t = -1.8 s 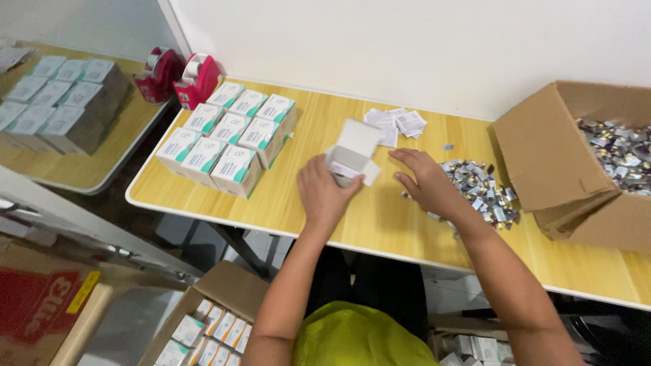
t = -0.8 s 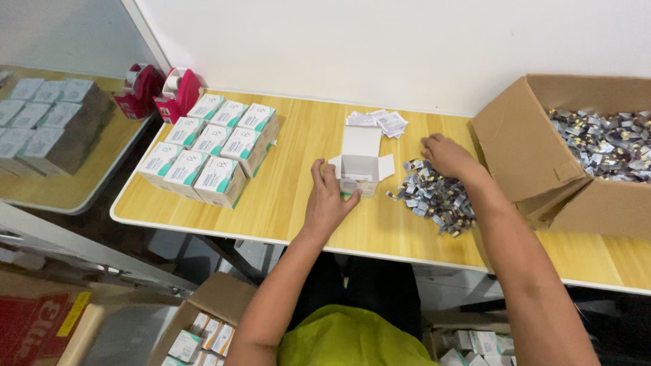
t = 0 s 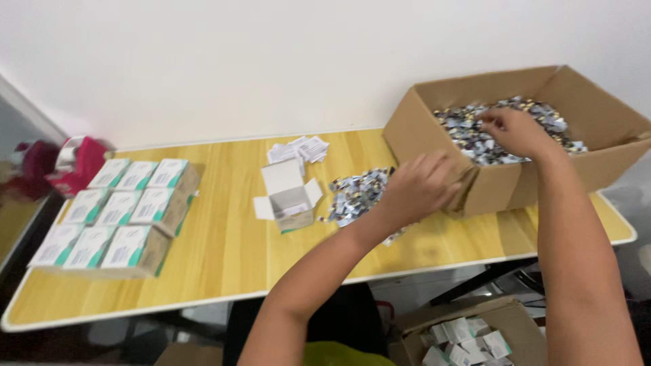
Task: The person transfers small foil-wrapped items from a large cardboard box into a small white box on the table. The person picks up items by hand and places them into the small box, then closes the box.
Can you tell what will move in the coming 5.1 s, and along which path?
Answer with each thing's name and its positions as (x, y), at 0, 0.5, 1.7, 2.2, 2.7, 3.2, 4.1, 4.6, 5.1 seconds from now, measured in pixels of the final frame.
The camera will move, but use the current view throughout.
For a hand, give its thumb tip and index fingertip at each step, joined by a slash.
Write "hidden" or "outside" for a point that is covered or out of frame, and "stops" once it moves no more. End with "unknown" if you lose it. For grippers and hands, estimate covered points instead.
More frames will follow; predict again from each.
handful of foil-wrapped items: hidden hidden (466, 94) (387, 115) (357, 170) (359, 172) (364, 174) hidden hidden
handful of foil-wrapped items: hidden (477, 154) (502, 124) (479, 87) (372, 165) (375, 172) (379, 171) hidden hidden
left hand: (453, 189)/(446, 167) (459, 161)/(454, 154) (482, 97)/(469, 88) (401, 116)/(396, 111) (358, 177)/(353, 170) (364, 187)/(356, 174) (359, 179)/(362, 174) (438, 246)/(452, 232) (400, 361)/(411, 351)
right hand: (480, 130)/(478, 120) (471, 174)/(463, 146) (486, 129)/(496, 133) (462, 92)/(464, 96) (367, 173)/(369, 170) (373, 185)/(369, 169) (383, 167)/(378, 164) (393, 158)/(390, 155) (404, 159)/(401, 157)

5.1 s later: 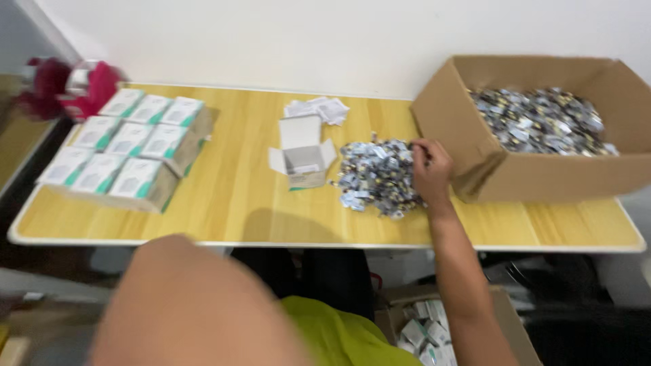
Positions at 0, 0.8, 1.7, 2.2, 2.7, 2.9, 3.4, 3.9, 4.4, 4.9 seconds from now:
left hand: (398, 338)/(410, 330) (326, 215)/(322, 204) (328, 225)/(322, 215) (292, 208)/(291, 206) (290, 202)/(291, 190) (311, 225)/(317, 208) (299, 212)/(297, 201) (307, 215)/(312, 200) (312, 215)/(311, 205) (318, 220)/(315, 215)
right hand: (410, 146)/(406, 144) (342, 210)/(341, 200) (342, 207)/(343, 204) (323, 181)/(324, 175) (332, 217)/(334, 214) (311, 180)/(311, 172) (310, 214)/(307, 201) (318, 208)/(317, 201) (317, 212)/(317, 209) (327, 206)/(325, 200)

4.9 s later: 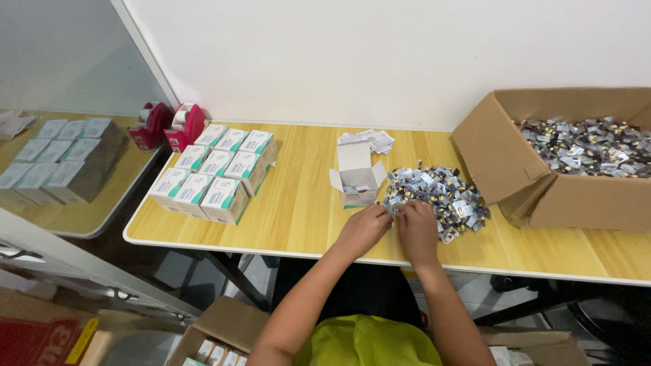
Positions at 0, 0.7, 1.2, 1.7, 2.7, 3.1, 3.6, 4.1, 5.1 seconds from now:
left hand: (389, 225)/(387, 221) (380, 216)/(383, 207) (385, 225)/(383, 215) (384, 216)/(381, 206) (394, 223)/(398, 215) (379, 206)/(382, 198) (384, 226)/(383, 226) (379, 204)/(381, 195) (359, 190)/(358, 175)
right hand: (399, 213)/(398, 208) (394, 210)/(395, 210) (413, 198)/(413, 193) (404, 228)/(406, 227) (392, 183)/(394, 175) (410, 221)/(403, 215) (389, 177)/(389, 168) (420, 236)/(408, 226) (408, 217)/(405, 210)

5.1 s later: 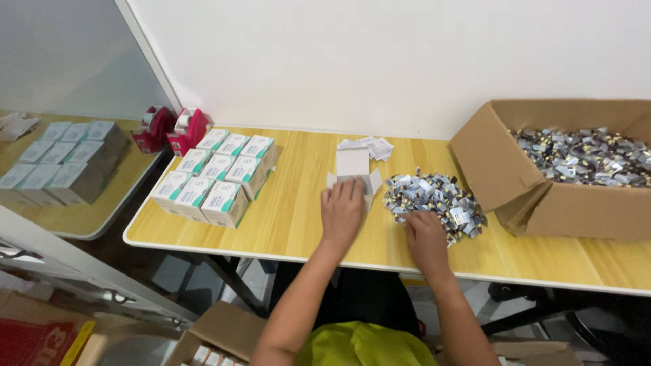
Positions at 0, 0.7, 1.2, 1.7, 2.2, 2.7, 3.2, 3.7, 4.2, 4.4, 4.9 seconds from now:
small open white box: (353, 185) (374, 189) (374, 189) (374, 189) (355, 183) (381, 193) stops
left hand: (358, 194)/(358, 179) (394, 227)/(394, 213) (385, 240)/(386, 233) (379, 224)/(382, 221) (352, 210)/(357, 201) (379, 219)/(386, 212) (376, 196)/(382, 180) (404, 240)/(403, 235) (410, 240)/(405, 238) (393, 211)/(390, 209) (406, 238)/(409, 231)
right hand: (406, 221)/(404, 215) (391, 235)/(391, 227) (439, 241)/(443, 230) (422, 235)/(424, 228) (424, 236)/(428, 231) (423, 226)/(428, 220) (416, 225)/(413, 221) (417, 238)/(419, 233) (419, 227)/(423, 223) (421, 239)/(424, 237) (428, 206)/(429, 201)

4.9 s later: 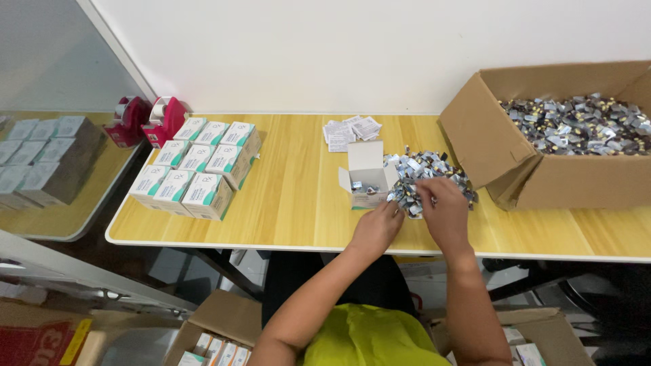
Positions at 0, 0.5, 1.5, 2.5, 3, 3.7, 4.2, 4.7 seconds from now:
left hand: (397, 222)/(399, 214) (399, 220)/(397, 215) (354, 223)/(355, 216) (415, 222)/(413, 216) (411, 217)/(407, 213) (385, 188)/(381, 182) (381, 194)/(381, 182) (411, 216)/(417, 207)
right hand: (418, 188)/(418, 182) (418, 210)/(417, 206) (407, 228)/(410, 221) (426, 220)/(426, 212) (429, 217)/(431, 207) (435, 215)/(435, 209) (391, 172)/(394, 161) (425, 218)/(426, 213)

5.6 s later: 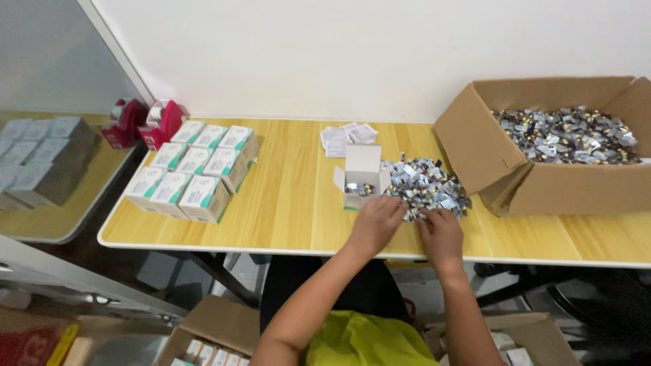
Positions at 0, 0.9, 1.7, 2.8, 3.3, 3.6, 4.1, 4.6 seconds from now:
left hand: (398, 211)/(403, 202) (350, 183)/(355, 168) (392, 216)/(393, 212) (389, 216)/(391, 208) (394, 225)/(399, 216) (357, 189)/(361, 181) (389, 215)/(390, 212) (366, 185)/(371, 165)
right hand: (419, 218)/(422, 211) (435, 199)/(437, 193) (419, 203)/(421, 202) (404, 220)/(399, 208) (404, 171)/(404, 166) (417, 195)/(420, 192) (412, 203)/(417, 201) (431, 184)/(432, 179)

